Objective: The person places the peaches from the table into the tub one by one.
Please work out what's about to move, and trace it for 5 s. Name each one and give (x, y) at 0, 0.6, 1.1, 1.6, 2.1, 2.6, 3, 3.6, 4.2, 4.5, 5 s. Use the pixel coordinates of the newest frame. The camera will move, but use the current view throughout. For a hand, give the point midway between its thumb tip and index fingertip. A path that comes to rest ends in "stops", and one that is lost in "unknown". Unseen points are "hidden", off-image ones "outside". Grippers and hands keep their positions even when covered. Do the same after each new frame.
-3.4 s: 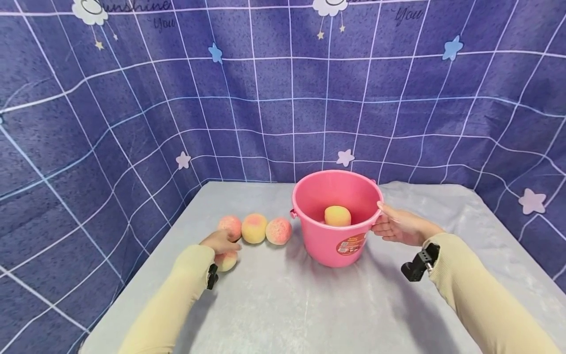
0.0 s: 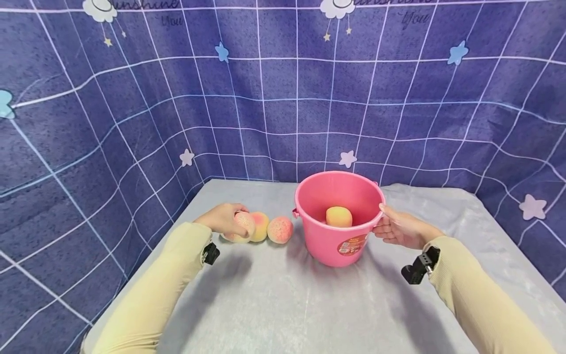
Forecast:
pale pink and cream peach: (241, 227) (245, 222) (249, 216) (249, 216) (254, 211) (263, 205) (273, 198) (283, 194) (295, 195) (297, 195) (302, 194)
left hand: (242, 225) (246, 220) (249, 215) (248, 213) (253, 209) (263, 203) (273, 196) (281, 194) (292, 194) (295, 194) (299, 193)

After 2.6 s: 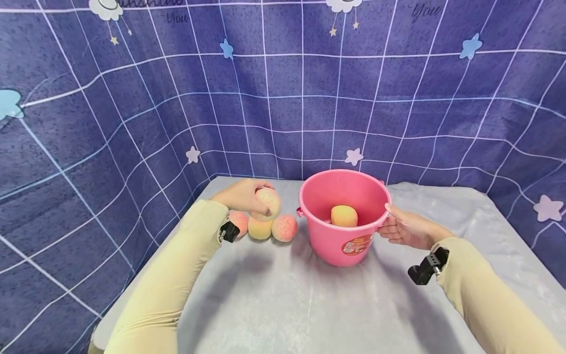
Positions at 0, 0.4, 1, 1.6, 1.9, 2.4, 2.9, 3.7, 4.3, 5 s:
pale pink and cream peach: (266, 204) (277, 197) (287, 193) (299, 194) (301, 194) (306, 194) (310, 192) (319, 190) (321, 190) (328, 191)
left hand: (266, 201) (276, 195) (285, 193) (296, 193) (298, 193) (303, 193) (309, 191) (318, 188) (321, 187) (329, 190)

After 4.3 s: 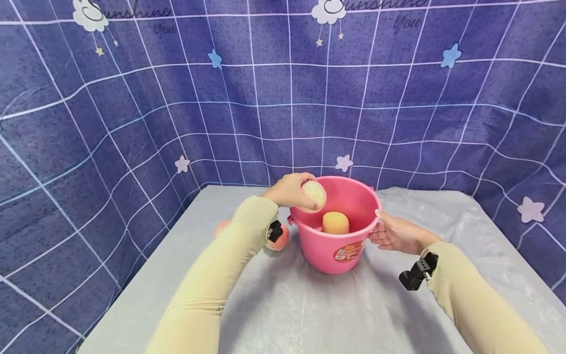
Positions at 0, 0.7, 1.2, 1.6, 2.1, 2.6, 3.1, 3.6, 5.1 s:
pale pink and cream peach: (311, 197) (318, 198) (323, 212) (316, 219) stops
speckled pink peach: (278, 238) (278, 238) (278, 238) (278, 238) (278, 238) (278, 238) (279, 237) (279, 235) (278, 226)
left hand: (311, 194) (318, 197) (326, 192) (324, 192) (292, 183) (273, 213) (277, 231) (278, 234) (280, 221)

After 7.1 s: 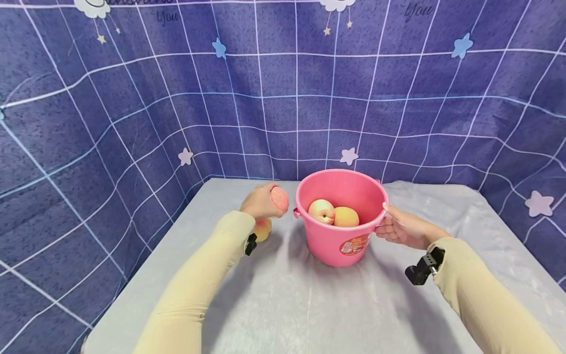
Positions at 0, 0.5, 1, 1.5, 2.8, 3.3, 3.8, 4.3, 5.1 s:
speckled pink peach: (278, 201) (278, 198) (276, 193) (274, 190) (290, 184) (296, 183) (305, 184) (319, 187) (324, 190)
left hand: (275, 199) (275, 196) (273, 192) (271, 188) (287, 183) (292, 183) (302, 183) (315, 186) (320, 189)

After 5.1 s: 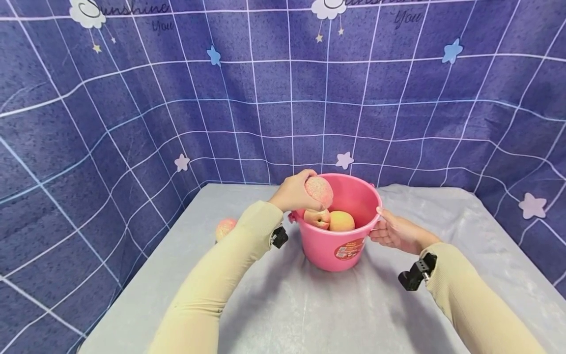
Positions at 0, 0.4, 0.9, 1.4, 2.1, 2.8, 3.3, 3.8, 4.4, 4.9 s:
speckled pink peach: (318, 194) (322, 199) (321, 203) (329, 204) (333, 209) (349, 227) stops
left hand: (314, 194) (317, 200) (318, 204) (326, 205) (329, 204) (316, 197) (276, 197) (263, 225) (256, 226) (256, 233)

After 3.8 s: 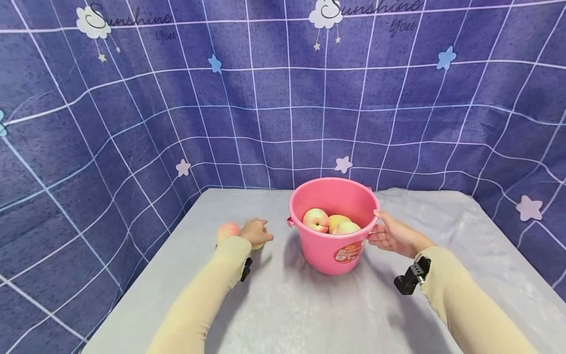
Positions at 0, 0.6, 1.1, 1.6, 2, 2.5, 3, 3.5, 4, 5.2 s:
yellow peach with pink blush: (256, 240) (258, 237) (259, 237) (262, 242) (261, 244) (259, 240) (260, 233) (257, 226) (255, 223) (252, 208)
left hand: (263, 229) (256, 229) (256, 236) (257, 242) (259, 242) (257, 236) (259, 228) (255, 222) (252, 219) (249, 204)

